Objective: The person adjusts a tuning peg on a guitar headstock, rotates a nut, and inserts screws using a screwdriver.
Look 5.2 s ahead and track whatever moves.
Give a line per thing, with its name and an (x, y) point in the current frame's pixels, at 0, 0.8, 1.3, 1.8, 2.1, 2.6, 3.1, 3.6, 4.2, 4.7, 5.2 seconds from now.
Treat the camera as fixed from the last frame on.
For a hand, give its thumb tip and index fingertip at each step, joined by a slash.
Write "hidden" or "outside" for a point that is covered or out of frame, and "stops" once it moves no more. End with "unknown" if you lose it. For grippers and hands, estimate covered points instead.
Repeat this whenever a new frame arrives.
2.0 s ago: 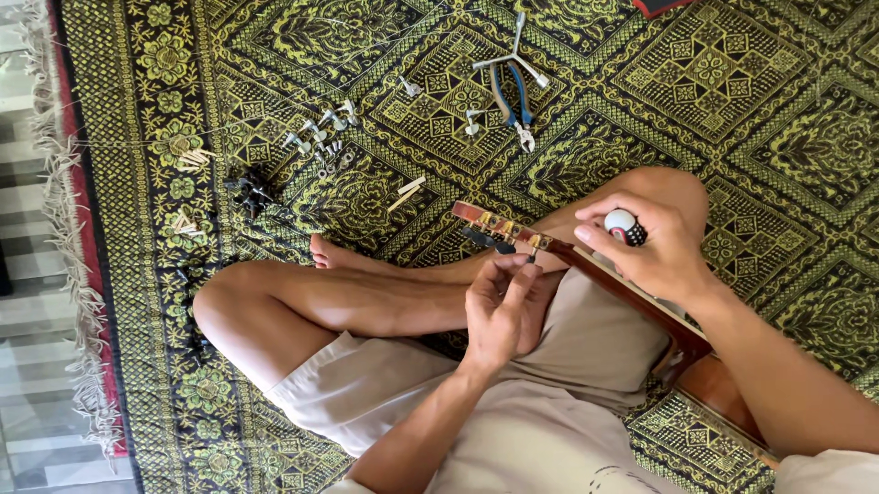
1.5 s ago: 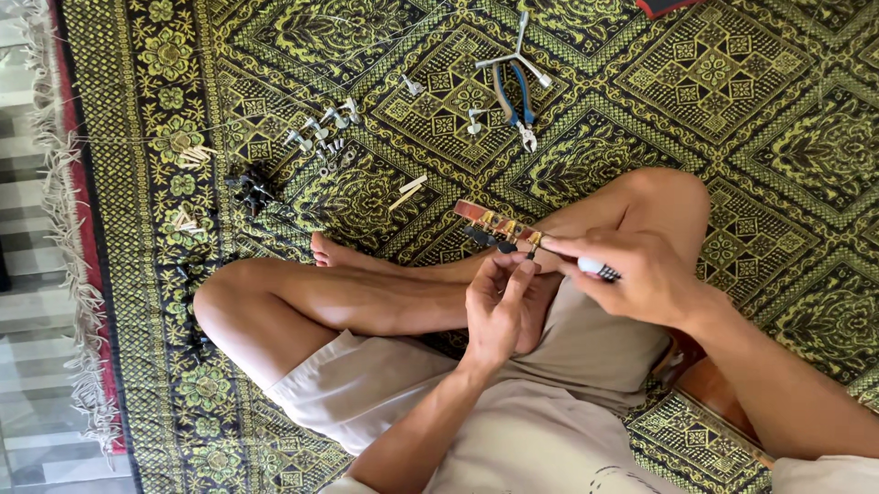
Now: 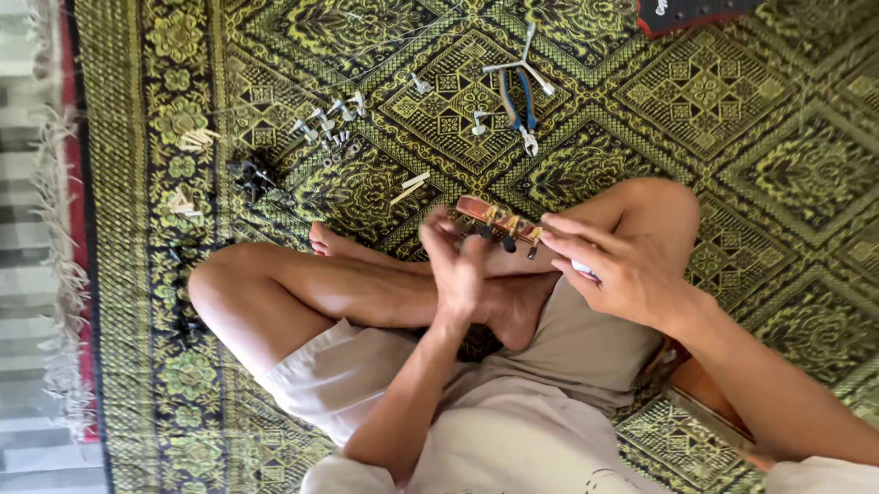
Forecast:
small brown acoustic guitar: (643, 309) (632, 359) (655, 366) (673, 321) (691, 288) (718, 293) (737, 283) (728, 298) (660, 322) (651, 303) (640, 282)
American flag screwdriver: (585, 270) (548, 298) (603, 310) (621, 277) (625, 239) (636, 228) (628, 228) (644, 237) (607, 277) (609, 279) (628, 259)
left hand: (476, 237)/(442, 211) (498, 196)/(510, 219) (509, 176)/(519, 219) (466, 156)/(489, 213) (486, 161)/(509, 203) (542, 132)/(523, 195) (561, 114)/(537, 180) (542, 128)/(532, 187) (430, 183)/(466, 223) (423, 207)/(453, 246) (385, 185)/(379, 193)
right hand: (560, 262)/(545, 245) (544, 284)/(534, 282) (570, 299)/(565, 286) (585, 279)/(573, 263) (593, 248)/(576, 230) (617, 220)/(600, 212) (605, 218)/(607, 195) (601, 223)/(595, 216) (595, 283)/(604, 269) (589, 290)/(604, 282) (610, 271)/(612, 253)

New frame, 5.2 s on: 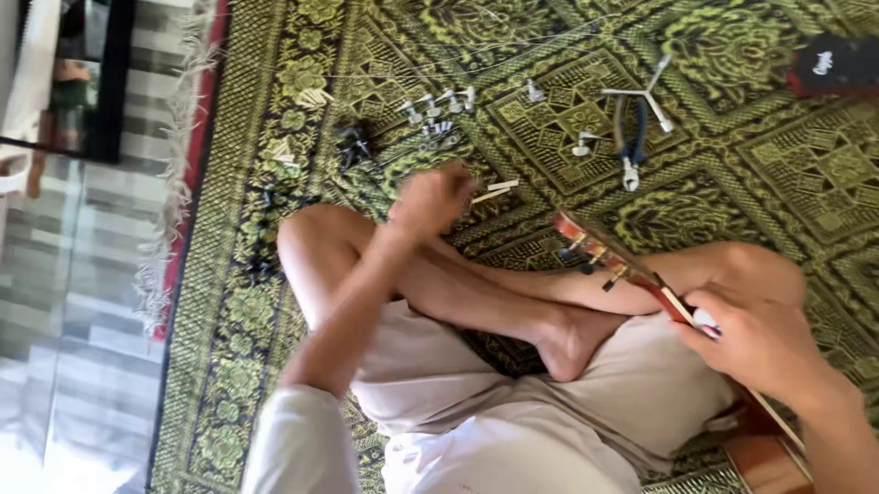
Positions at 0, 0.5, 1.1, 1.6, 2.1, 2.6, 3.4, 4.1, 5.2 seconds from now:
small brown acoustic guitar: (714, 350) (713, 360) (713, 360) (713, 360) (713, 360) (713, 360) (713, 360) (713, 360) (732, 366)
American flag screwdriver: (707, 322) (754, 304) (770, 275) (792, 261) (805, 256) (818, 265) (797, 338) (793, 333) (778, 307)
tiny metal screw: hidden hidden hidden hidden hidden hidden (646, 289) (648, 286) (690, 281)
left hand: (476, 182)/(467, 187) (377, 178)/(363, 178) (381, 182)/(362, 182) (382, 185)/(361, 182) (389, 192)/(365, 182) (537, 244)/(541, 243) (631, 295)/(641, 280) (633, 291)/(644, 278) (571, 227)/(570, 206)
right hand: (683, 329)/(690, 311) (701, 315)/(710, 289) (746, 274)/(737, 234) (771, 257)/(768, 218) (787, 248)/(785, 214) (840, 271)/(865, 240) (806, 370)/(869, 338) (798, 363)/(862, 330) (767, 349)/(868, 296)

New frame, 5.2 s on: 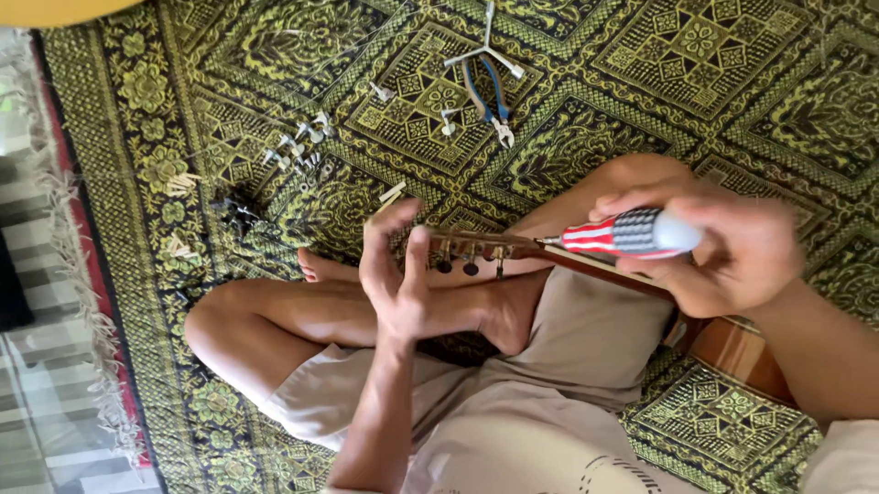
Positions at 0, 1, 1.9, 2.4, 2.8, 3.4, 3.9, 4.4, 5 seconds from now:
small brown acoustic guitar: (643, 285) (636, 291) (630, 292) (629, 293) (628, 293) (638, 295) (635, 296) (631, 300) (627, 294)
American flag screwdriver: (618, 235) (582, 248) (574, 247) (562, 247) (558, 249) (559, 249) (552, 253) stops
tiny metal screw: (537, 240) (513, 255) (510, 253) (506, 252) (505, 253) (510, 254) (506, 256) (501, 260) (500, 261)
left hand: (419, 231)/(415, 209) (494, 308)/(416, 215) (507, 289)/(422, 215) (506, 287)/(423, 213) (502, 287)/(424, 215) (403, 218)/(456, 238) stops
right hand: (635, 273)/(671, 202) (596, 272)/(625, 221) (594, 271)/(610, 222) (578, 270)/(592, 226) (569, 271)/(587, 228) (581, 271)/(594, 251) (598, 253)/(592, 252) (578, 271)/(595, 257) (602, 264)/(589, 252)

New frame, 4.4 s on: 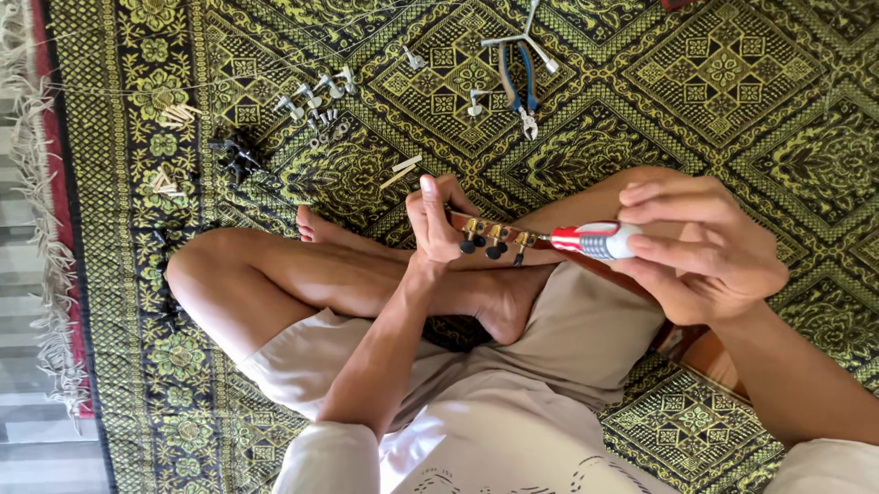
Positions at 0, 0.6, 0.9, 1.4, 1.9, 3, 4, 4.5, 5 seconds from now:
American flag screwdriver: (586, 240) (585, 242) (584, 247) (585, 247) (581, 250) stops
right hand: (610, 259)/(634, 245) (637, 254)/(629, 240) (620, 262)/(632, 248) (628, 266)/(630, 245) (625, 263)/(623, 245) (599, 273)/(624, 252) (607, 276)/(614, 256) (602, 272)/(608, 253) (596, 277)/(625, 250)

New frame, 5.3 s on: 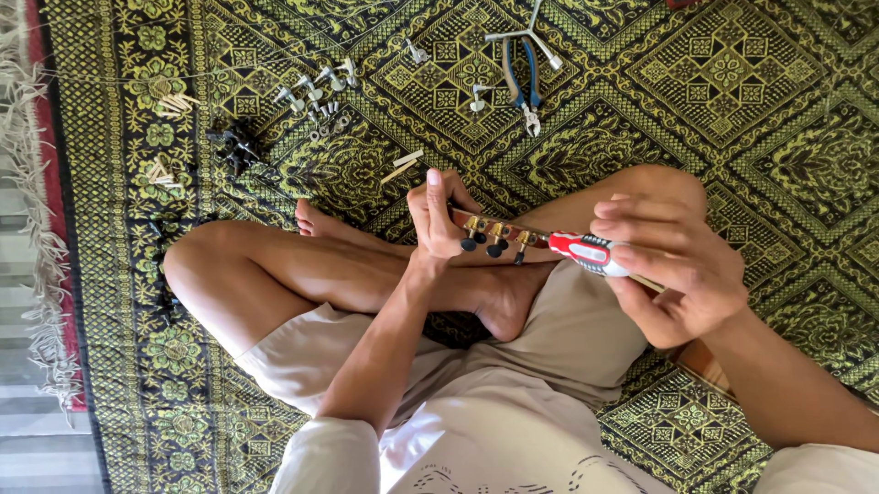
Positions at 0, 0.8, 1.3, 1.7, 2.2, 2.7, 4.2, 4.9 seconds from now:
right hand: (614, 273)/(619, 253) (622, 263)/(622, 244) (601, 270)/(626, 240) (612, 267)/(621, 242) (590, 269)/(626, 251) (589, 275)/(614, 253) (614, 273)/(615, 242) (591, 274)/(617, 247)

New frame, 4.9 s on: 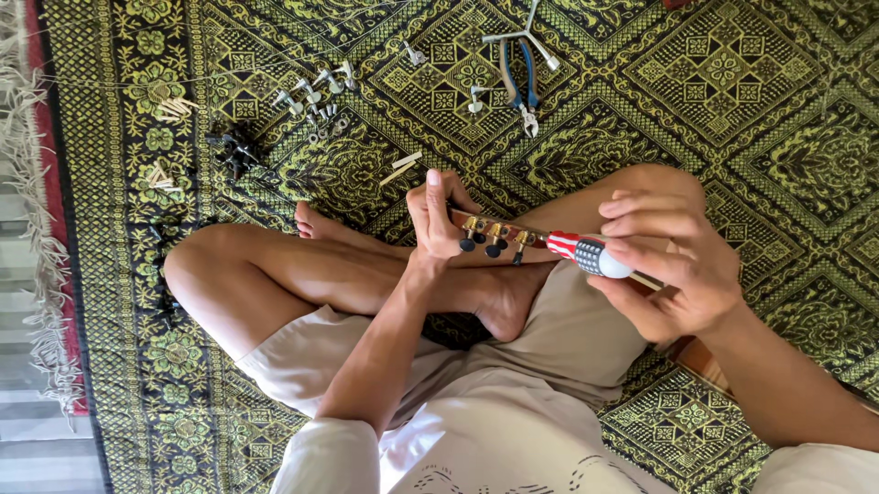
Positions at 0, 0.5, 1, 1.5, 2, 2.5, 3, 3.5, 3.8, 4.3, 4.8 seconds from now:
small brown acoustic guitar: (643, 294) (644, 296) (654, 293) (654, 294) (653, 294) (687, 264) (683, 267) (696, 250) (679, 271) (681, 267) (686, 258)
American flag screwdriver: (581, 251) (579, 249) (584, 247) (587, 246) (590, 243) (649, 195) (637, 172) (669, 143) (641, 172) (635, 179) (651, 150)
left hand: (434, 176)/(475, 214) (434, 177)/(476, 214) (436, 176)/(476, 213) (428, 174)/(476, 213) (427, 174)/(473, 212) (465, 104)/(503, 160) (464, 99)/(503, 153) (473, 73)/(522, 136) (459, 104)/(504, 157) stops
right hand: (590, 274)/(615, 247) (610, 274)/(610, 247) (598, 268)/(608, 242) (590, 271)/(597, 250) (596, 266)/(604, 238) (642, 218)/(672, 196) (634, 189)/(647, 151) (666, 159)/(699, 111) (626, 187)/(648, 148) (635, 198)/(649, 161) (659, 162)/(678, 115)

